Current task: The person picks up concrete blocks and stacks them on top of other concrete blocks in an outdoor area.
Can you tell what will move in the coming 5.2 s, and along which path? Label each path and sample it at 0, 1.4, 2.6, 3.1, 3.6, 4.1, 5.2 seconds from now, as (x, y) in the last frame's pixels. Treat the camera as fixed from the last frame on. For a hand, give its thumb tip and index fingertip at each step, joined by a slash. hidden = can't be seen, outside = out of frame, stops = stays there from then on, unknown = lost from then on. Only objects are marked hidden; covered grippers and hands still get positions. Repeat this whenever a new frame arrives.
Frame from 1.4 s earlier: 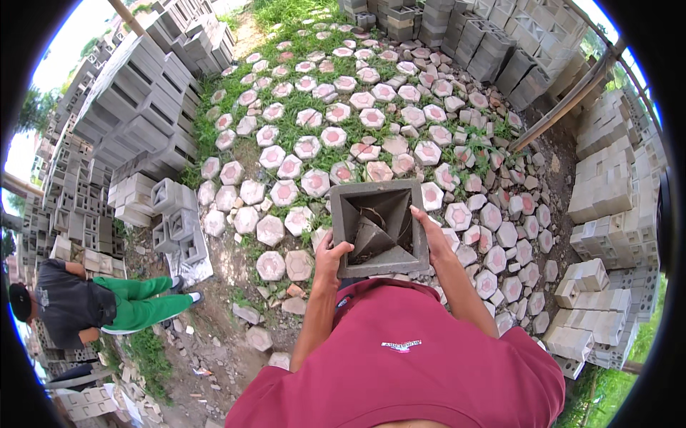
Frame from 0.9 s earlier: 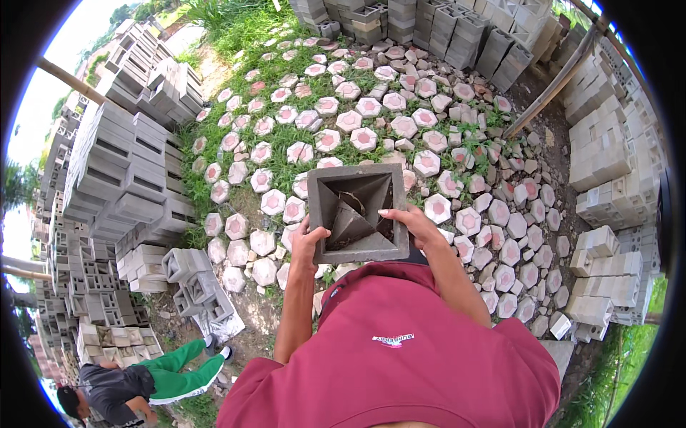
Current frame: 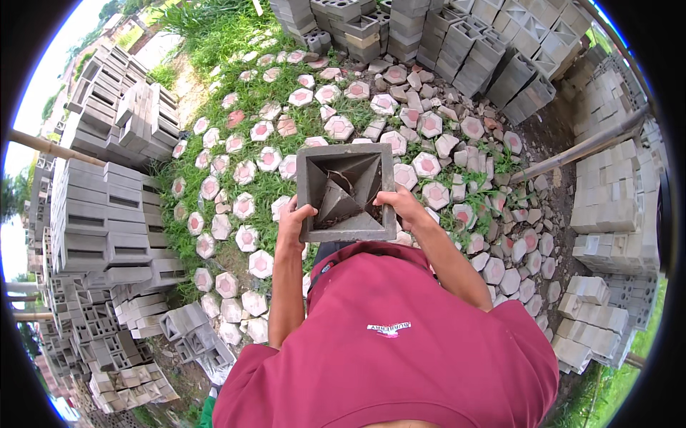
square concrete block with triangular pattern and twigs: (346, 193) (361, 18) (360, 14) (362, 20) (363, 19) (361, 19) (358, 12)
left hand: (313, 210)/(314, 197) (344, 30)/(346, 33) (358, 23)/(345, 29) (358, 27)/(354, 32) (357, 27)/(354, 31) (356, 27)/(352, 31) (343, 22)/(341, 26)
right hand: (378, 199)/(376, 187) (382, 29)/(382, 34) (372, 25)/(373, 27) (371, 28)/(371, 30) (371, 28)/(370, 30) (369, 27)/(370, 31) (353, 5)/(359, 6)

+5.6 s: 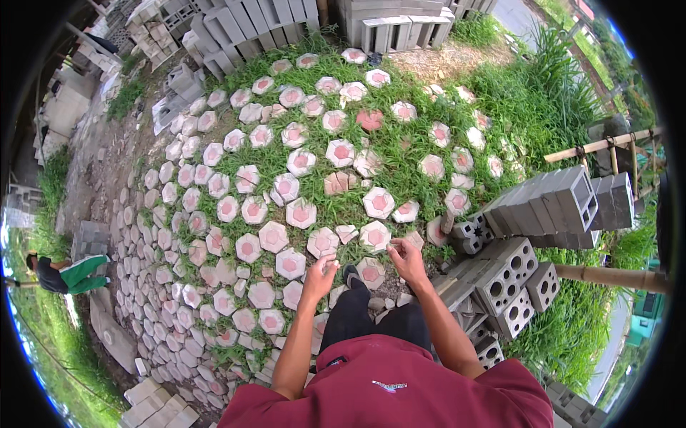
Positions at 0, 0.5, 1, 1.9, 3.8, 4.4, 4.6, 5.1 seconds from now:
left hand: (335, 264)/(333, 256) (277, 211)/(275, 207) (200, 213)/(200, 211) (130, 189)/(132, 191) (85, 253)/(87, 254) (80, 270)/(82, 271) (75, 278)/(78, 279) (74, 290)/(76, 289)
right hand: (389, 248)/(391, 244) (327, 194)/(328, 190) (212, 155)/(213, 153) (147, 157)/(148, 156) (85, 226)/(87, 227) (77, 249)/(79, 249) (71, 257)/(74, 256) (72, 273)/(73, 272)

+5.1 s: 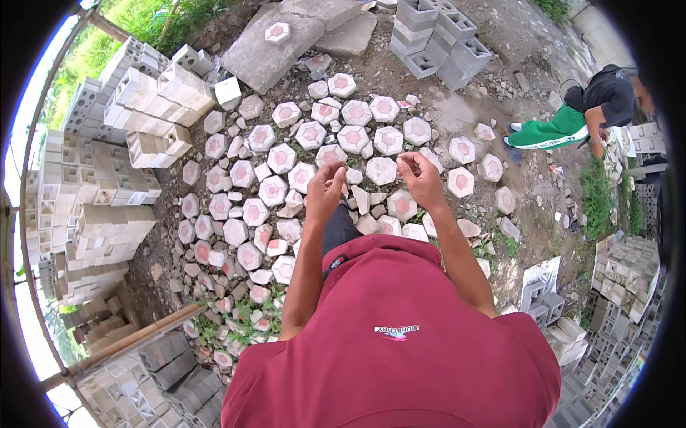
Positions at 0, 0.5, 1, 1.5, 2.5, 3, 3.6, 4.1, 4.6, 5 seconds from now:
square concrete block with triangular pattern: (418, 7) (418, 7) (418, 7) (418, 7) (418, 7) (420, 16) (419, 11) outside (440, 4) (431, 27)
left hand: (341, 167)/(342, 161) (320, 75)/(323, 75) (349, 9)/(351, 10) outside outside (416, 10)/(409, 10) (413, 5)/(410, 7) outside outside/(451, 7) (440, 22)/(449, 33)
right hand: (399, 161)/(399, 159) (380, 85)/(381, 86) (383, 12)/(384, 16) outside (423, 3)/(440, 11) (427, 17)/(440, 30) (428, 15)/(435, 24) (430, 3)/(437, 12) (438, 4)/(439, 23) (418, 23)/(414, 43)

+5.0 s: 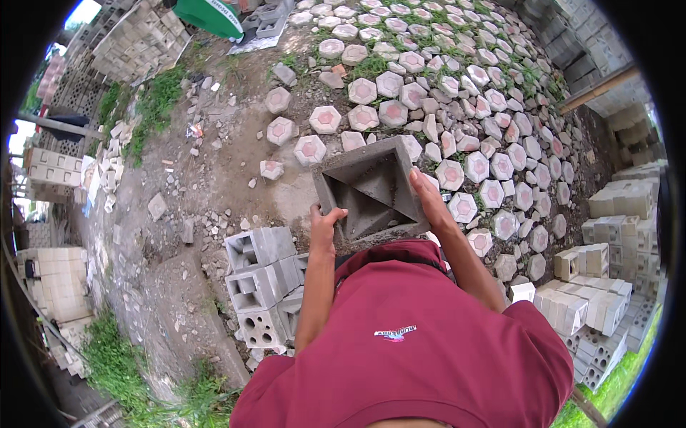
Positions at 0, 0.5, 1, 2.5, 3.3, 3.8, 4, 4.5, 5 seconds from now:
square concrete block with triangular pattern: (371, 194) (423, 114) (458, 64) outside outside outside outside outside outside
left hand: (343, 212)/(331, 199) (375, 87)/(383, 100) (427, 31)/(424, 49) outside outside outside outside outside outside
right hand: (412, 174)/(409, 169) (470, 116)/(459, 121) (499, 77)/(489, 84) outside outside outside outside outside outside

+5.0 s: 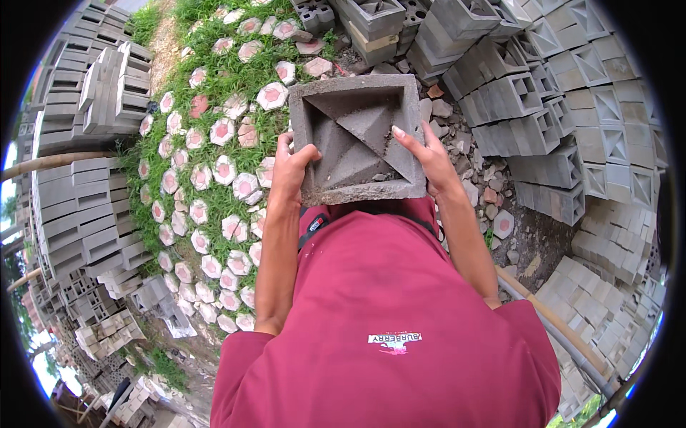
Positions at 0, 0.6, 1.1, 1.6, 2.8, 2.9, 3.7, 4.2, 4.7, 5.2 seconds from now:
square concrete block with triangular pattern: (357, 138) (354, 39) (360, 65) (383, 80) (396, 74) stops
left hand: (316, 150)/(305, 134) (328, 45)/(327, 43) (343, 63)/(346, 60) (367, 77)/(352, 82) (377, 77)/(374, 81) (376, 76)/(373, 79) (387, 60)/(391, 61) (357, 93)/(364, 96) (323, 236)/(330, 241) (347, 304)/(349, 306)
right hand: (398, 135)/(406, 117) (377, 61)/(390, 62) (364, 93)/(370, 94) (384, 100)/(386, 103) (393, 88)/(402, 92) (391, 87)/(399, 92) (405, 87)/(406, 91) (357, 139)/(357, 138) (258, 260)/(263, 258) (294, 314)/(300, 312)

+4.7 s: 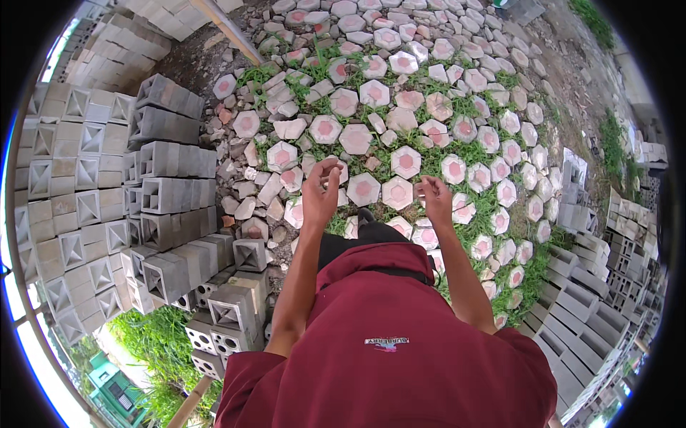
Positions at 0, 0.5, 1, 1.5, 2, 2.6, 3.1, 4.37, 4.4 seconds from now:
left hand: (335, 169)/(335, 161) (355, 96)/(356, 92) (356, 0)/(358, 1) outside outside outside outside outside outside
right hand: (423, 179)/(420, 176) (418, 110)/(415, 108) (409, 20)/(407, 20) outside outside outside outside outside outside

